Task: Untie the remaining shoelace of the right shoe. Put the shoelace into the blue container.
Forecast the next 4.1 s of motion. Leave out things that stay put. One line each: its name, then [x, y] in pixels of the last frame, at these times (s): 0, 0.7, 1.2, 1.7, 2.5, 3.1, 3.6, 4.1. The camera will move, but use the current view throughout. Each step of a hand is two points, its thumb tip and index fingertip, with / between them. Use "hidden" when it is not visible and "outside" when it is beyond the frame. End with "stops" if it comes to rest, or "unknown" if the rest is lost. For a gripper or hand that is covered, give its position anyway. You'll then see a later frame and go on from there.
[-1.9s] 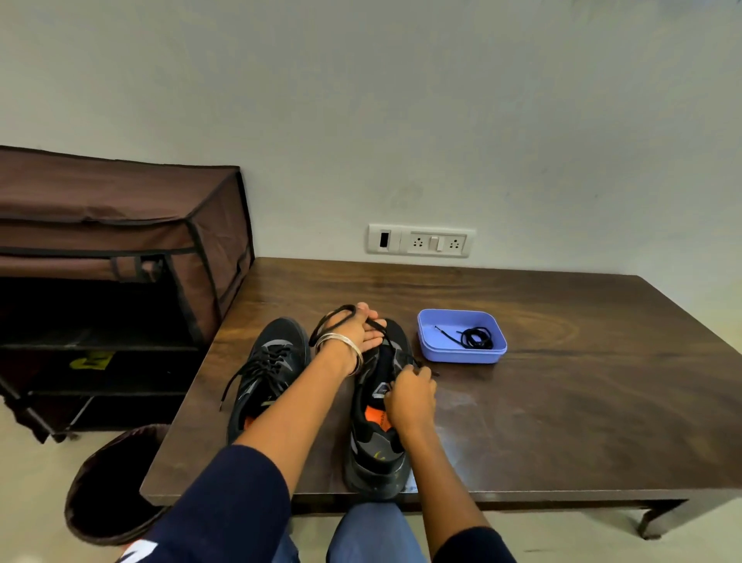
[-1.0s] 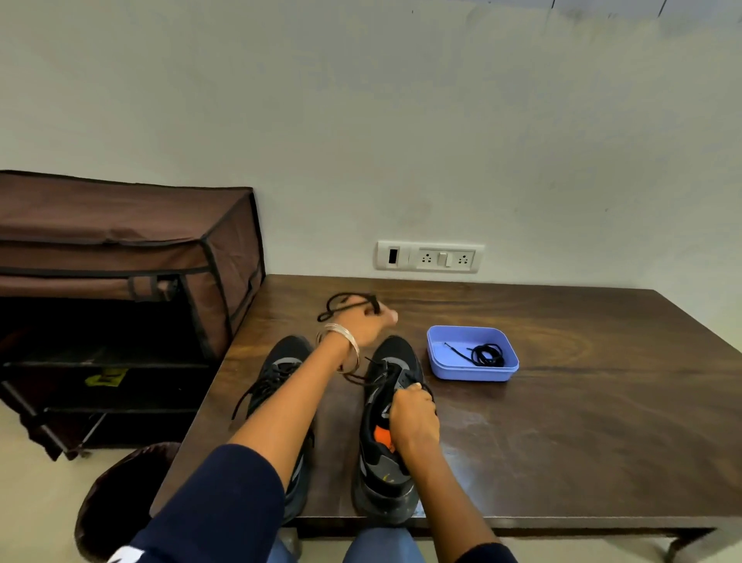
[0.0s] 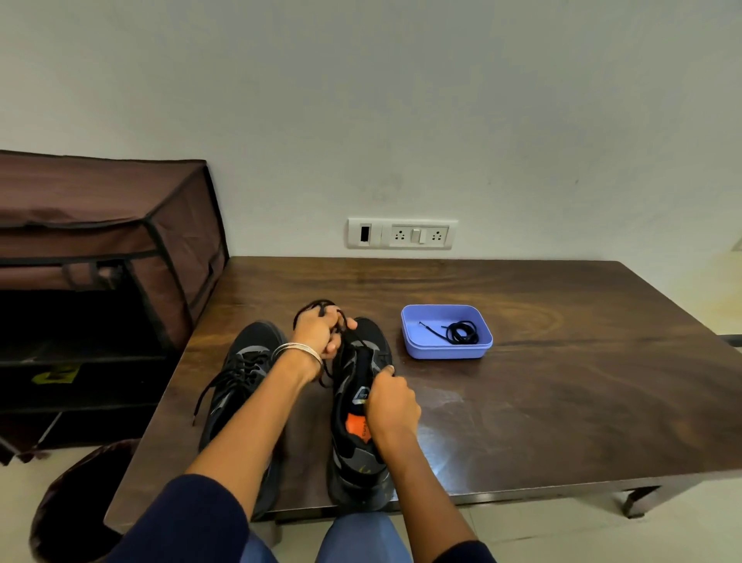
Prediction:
black shoelace: [325, 311] [324, 341] [325, 348] [324, 353] [334, 358] [337, 358] [337, 346] [207, 356]
left hand: [331, 312]/[341, 323] [359, 352]/[355, 356] [325, 356]/[334, 360] [371, 369]/[347, 358] [345, 375]/[336, 374] [347, 375]/[337, 370] [361, 351]/[340, 354] [160, 261]/[160, 305]
right hand: [385, 386]/[394, 366] [383, 388]/[387, 379] [389, 387]/[392, 380] [374, 382]/[374, 349] [376, 350]/[367, 345] [384, 348]/[377, 347] [345, 335]/[342, 332] [223, 346]/[167, 399]

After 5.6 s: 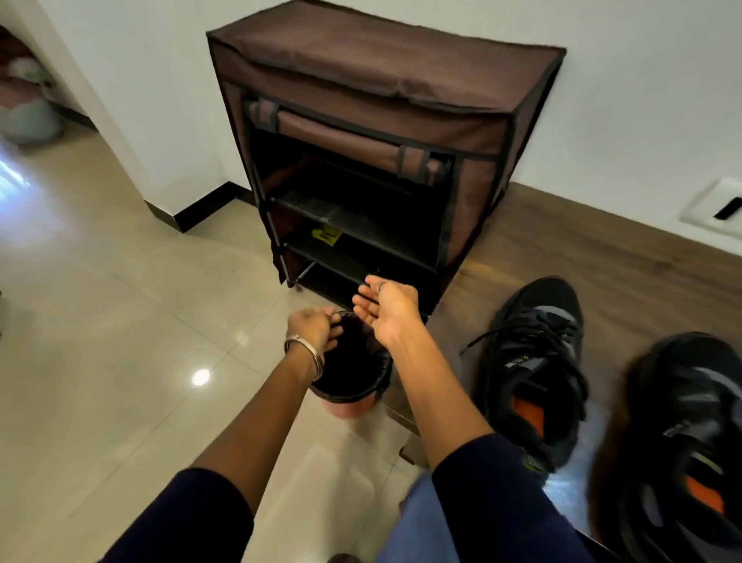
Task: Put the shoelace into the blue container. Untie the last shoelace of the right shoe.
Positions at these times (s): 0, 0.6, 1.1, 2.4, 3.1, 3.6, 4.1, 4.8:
left hand: [329, 314]/[341, 308] [707, 327]/outside outside outside outside [703, 409]/[688, 369] [688, 393]/[688, 365] [685, 398]/[685, 364]
right hand: [378, 284]/[368, 279] outside outside outside outside outside/[741, 398] [721, 386]/[706, 384] [711, 389]/[701, 384]

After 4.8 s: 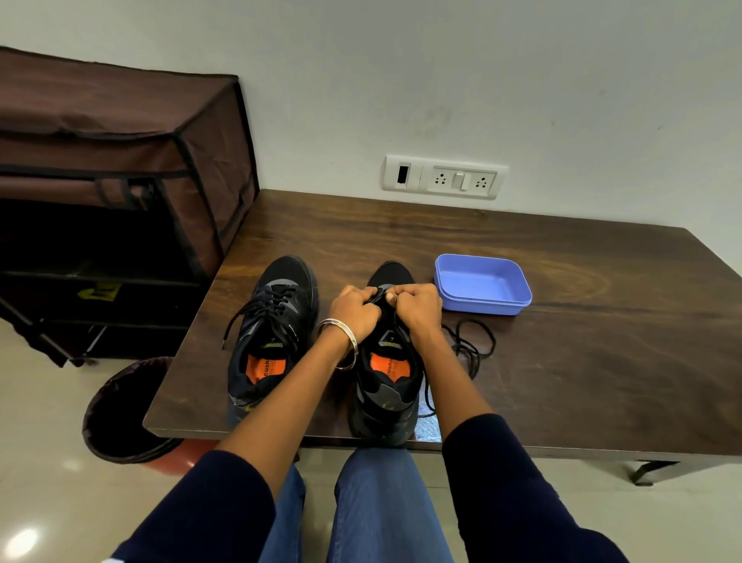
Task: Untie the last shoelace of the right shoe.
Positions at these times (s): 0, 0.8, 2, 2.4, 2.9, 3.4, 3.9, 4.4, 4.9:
black shoelace: [468, 346] [466, 347] [464, 349] [467, 333] [463, 313] [439, 307] [416, 277] [403, 289] [342, 315]
left hand: [373, 310]/[374, 288] [376, 284]/[376, 294] [425, 274]/[425, 266] [359, 268]/[359, 273] [388, 254]/[389, 254] [397, 263]/[398, 268] [407, 270]/[410, 256] [382, 283]/[380, 261] [336, 278]/[337, 278]
right hand: [384, 298]/[378, 297] [386, 298]/[385, 290] [427, 278]/[428, 272] [467, 293]/[465, 294] [438, 258]/[438, 257] [423, 258]/[422, 260] [408, 264]/[407, 267] [423, 286]/[421, 288] [442, 299]/[435, 299]

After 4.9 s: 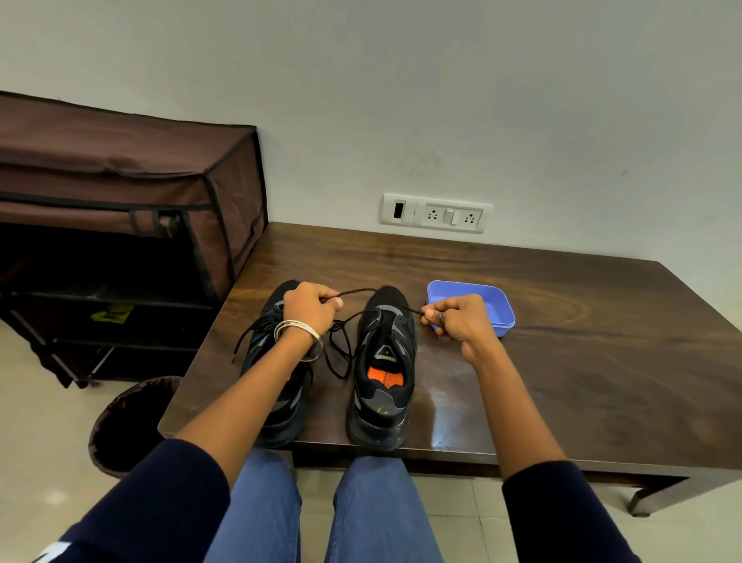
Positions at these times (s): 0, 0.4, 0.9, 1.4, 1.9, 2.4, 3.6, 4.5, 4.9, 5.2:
black shoelace: [342, 331] [330, 288] [330, 315] [335, 330] stops
left hand: [337, 297]/[338, 298] [392, 293]/[399, 281] [382, 308]/[384, 316] [382, 316]/[376, 313] [388, 321]/[386, 316] [386, 317]/[385, 326] [384, 324]/[384, 335] [386, 320]/[383, 319] [384, 318]/[378, 314] [388, 316]/[391, 307]
right hand: [431, 317]/[425, 317] [404, 296]/[404, 292] [378, 336]/[397, 335] [403, 324]/[401, 339] [399, 324]/[397, 328] [403, 325]/[404, 338] [414, 329]/[415, 340] [391, 328]/[401, 321] [412, 322]/[404, 323] [404, 315]/[405, 318]

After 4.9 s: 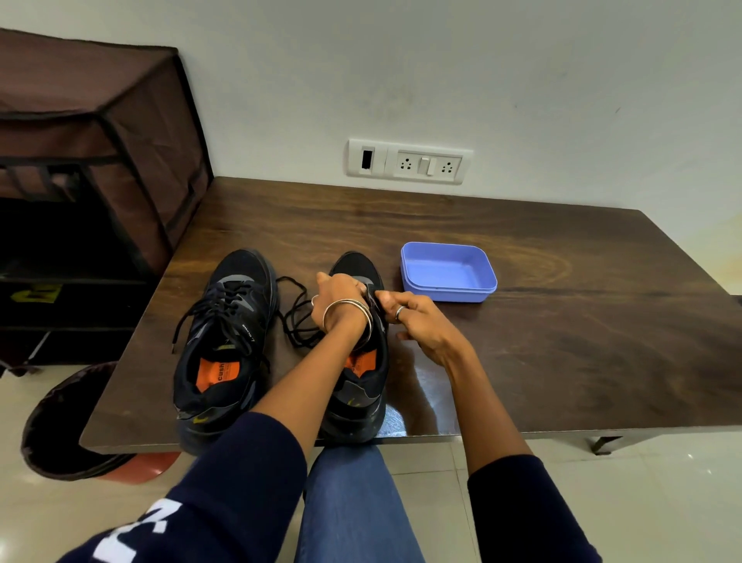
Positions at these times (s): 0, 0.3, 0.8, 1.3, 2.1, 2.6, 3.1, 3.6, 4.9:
black shoelace: [297, 313] [295, 311] [294, 311] [292, 313] [394, 288] [395, 314] [356, 248] [361, 252] [366, 188]
left hand: [352, 290]/[344, 286] [356, 287]/[359, 278] [354, 287]/[361, 291] [341, 294]/[340, 283] [377, 321]/[360, 304] [361, 296]/[346, 281] [350, 255]/[366, 260] [359, 255]/[376, 267] [375, 74]/[383, 75]
right hand: [383, 295]/[374, 295] [374, 286]/[375, 290] [385, 294]/[377, 293] [425, 263]/[415, 260] [395, 275]/[396, 286] [390, 270]/[382, 295] [365, 248]/[358, 242] [364, 254]/[355, 250] [325, 309]/[386, 300]

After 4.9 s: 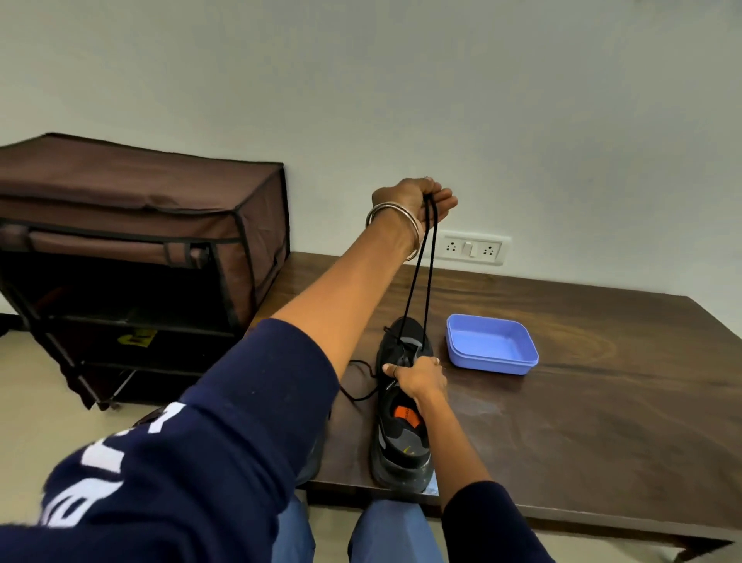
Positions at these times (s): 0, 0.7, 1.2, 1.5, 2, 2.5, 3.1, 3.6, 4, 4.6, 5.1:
black shoelace: [424, 267] [453, 202] [376, 302] [422, 319] [417, 258] [417, 256] [444, 316] [448, 335] [417, 324] [420, 334] [396, 328]
left hand: [435, 191]/[441, 193] [457, 68]/[465, 75] [343, 212]/[341, 216] [413, 326]/[396, 329] [416, 363]/[383, 351] [422, 319]/[411, 317] [423, 281]/[426, 271] [384, 297]/[389, 303] [403, 307]/[403, 308] [403, 329]/[393, 337] [402, 362]/[391, 347]
right hand: [379, 364]/[432, 362] [385, 321]/[432, 309] [440, 330]/[427, 331] [432, 312]/[418, 316] [440, 209]/[428, 214] [432, 215]/[420, 218] [442, 268]/[434, 278] [515, 341]/[523, 342] [433, 323]/[427, 318] [426, 341]/[420, 339] [414, 347]/[409, 350]

